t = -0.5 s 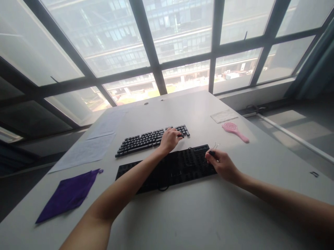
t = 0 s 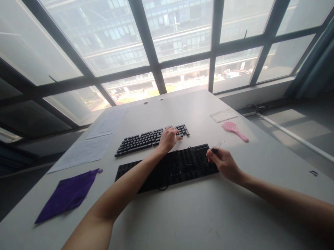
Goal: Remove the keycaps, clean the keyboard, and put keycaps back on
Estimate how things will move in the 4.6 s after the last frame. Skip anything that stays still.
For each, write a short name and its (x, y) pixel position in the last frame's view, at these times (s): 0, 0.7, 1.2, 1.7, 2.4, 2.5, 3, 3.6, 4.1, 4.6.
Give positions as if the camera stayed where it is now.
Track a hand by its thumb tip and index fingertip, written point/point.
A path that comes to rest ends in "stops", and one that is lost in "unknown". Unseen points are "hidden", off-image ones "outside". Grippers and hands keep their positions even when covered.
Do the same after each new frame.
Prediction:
wire keycap puller with black handle: (216, 149) (216, 151) (214, 161) (218, 157) (222, 148) (221, 147) (219, 148) (221, 149) (224, 146) (247, 122)
black keycap: hidden hidden hidden hidden (213, 159) (214, 160) (190, 137) (185, 136) stops
left hand: (180, 137)/(179, 134) (205, 160)/(207, 163) (209, 172)/(208, 169) (215, 174)/(212, 170) (210, 163)/(213, 160) (209, 163)/(213, 160) (192, 139)/(191, 137) (186, 137)/(185, 138) (185, 133)/(185, 132) (166, 149)/(167, 150)
right hand: (208, 152)/(209, 158) (209, 156)/(211, 162) (210, 169)/(212, 174) (210, 163)/(212, 167) (213, 151)/(213, 156) (213, 150)/(213, 156) (212, 151)/(213, 158) (212, 151)/(214, 158) (213, 148)/(212, 150) (247, 126)/(243, 121)

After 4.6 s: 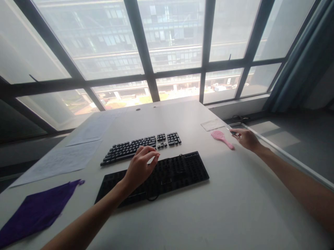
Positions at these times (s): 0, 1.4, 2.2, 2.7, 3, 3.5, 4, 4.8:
black keyboard base: (153, 178) (152, 185) stops
purple cloth: (38, 212) (38, 212) (55, 231) outside (77, 226) (92, 212) (96, 212) (89, 220)
left hand: (158, 157)/(160, 158) (92, 207)/(101, 198) (31, 234)/(39, 218) outside/(14, 247) (72, 201)/(80, 198) (108, 229)/(102, 191) (99, 238)/(102, 196) (74, 212)/(83, 194)
right hand: (233, 135)/(229, 131) (191, 154)/(191, 154) (70, 204)/(69, 209) outside/(21, 231) (83, 203)/(92, 194) (101, 213)/(95, 194) (100, 222)/(99, 198) (101, 206)/(102, 192)

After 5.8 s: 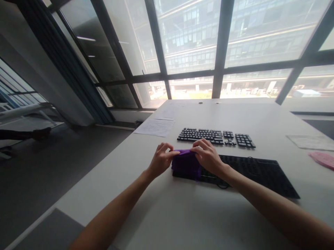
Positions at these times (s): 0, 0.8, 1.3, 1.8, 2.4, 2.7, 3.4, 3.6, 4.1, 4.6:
purple cloth: (186, 164) (183, 165) (182, 168) (184, 167) (179, 163) (182, 163) (182, 162) (179, 156) (182, 159) (175, 157)
left hand: (172, 153)/(180, 153) (182, 179)/(189, 167) (182, 172)/(185, 175) (184, 172)/(188, 161) (177, 159)/(182, 162) (187, 175)/(188, 154) (187, 174)/(191, 164) (180, 158)/(183, 153) (187, 168)/(188, 156) (175, 152)/(177, 152)
right hand: (197, 152)/(190, 153) (189, 169)/(188, 170) (182, 181)/(184, 178) (186, 172)/(188, 173) (185, 177)/(188, 181) (188, 172)/(188, 173) (193, 163)/(193, 160) (192, 164)/(193, 159) (191, 164)/(193, 160) (190, 166)/(192, 163)

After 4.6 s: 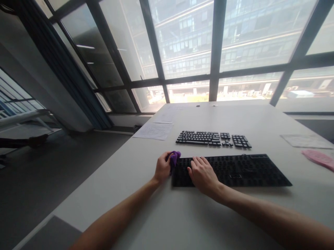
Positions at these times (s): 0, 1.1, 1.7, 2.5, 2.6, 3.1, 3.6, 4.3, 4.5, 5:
purple cloth: (174, 159) (177, 165) (182, 162) (179, 174) (174, 174) (181, 174) (181, 174) (181, 172) (181, 172) (177, 169)
left hand: (174, 154)/(176, 154) (176, 162)/(176, 161) (181, 162)/(183, 159) (179, 181)/(180, 180) (173, 177)/(174, 178) (180, 179)/(182, 176) (179, 180)/(181, 176) (180, 177)/(178, 172) (181, 179)/(180, 172) (177, 172)/(175, 168)

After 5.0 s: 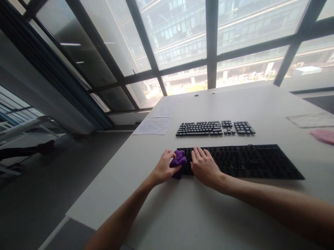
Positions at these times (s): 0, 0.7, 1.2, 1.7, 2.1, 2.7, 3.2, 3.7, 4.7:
purple cloth: (178, 162) (177, 161) (188, 154) (188, 154) (187, 154) (185, 154) (184, 154) (195, 161) (193, 153)
left hand: (179, 166)/(176, 162) (177, 164)/(176, 162) (187, 159)/(189, 152) (189, 163)/(191, 149) (186, 159)/(189, 154) (183, 157)/(183, 155) (183, 157)/(185, 150) (188, 174)/(198, 170) (187, 179)/(185, 148)
right hand: (192, 162)/(192, 151) (192, 162)/(191, 150) (193, 161)/(192, 150) (197, 159)/(194, 145) (196, 157)/(195, 147) (190, 159)/(186, 149) (194, 156)/(188, 152) (200, 151)/(198, 154) (192, 162)/(187, 157)

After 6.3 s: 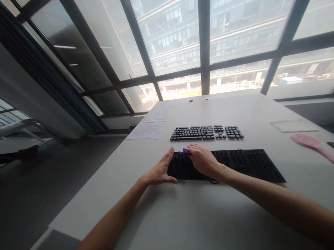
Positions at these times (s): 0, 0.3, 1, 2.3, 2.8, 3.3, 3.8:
purple cloth: (189, 153) (190, 155) (188, 168) (189, 146) (187, 160) (187, 151) (186, 163)
right hand: (189, 154)/(185, 153) (190, 162)/(187, 163) (186, 180)/(179, 177) (190, 147)/(187, 147) (187, 168)/(184, 170) (190, 153)/(182, 150) (183, 175)/(177, 169)

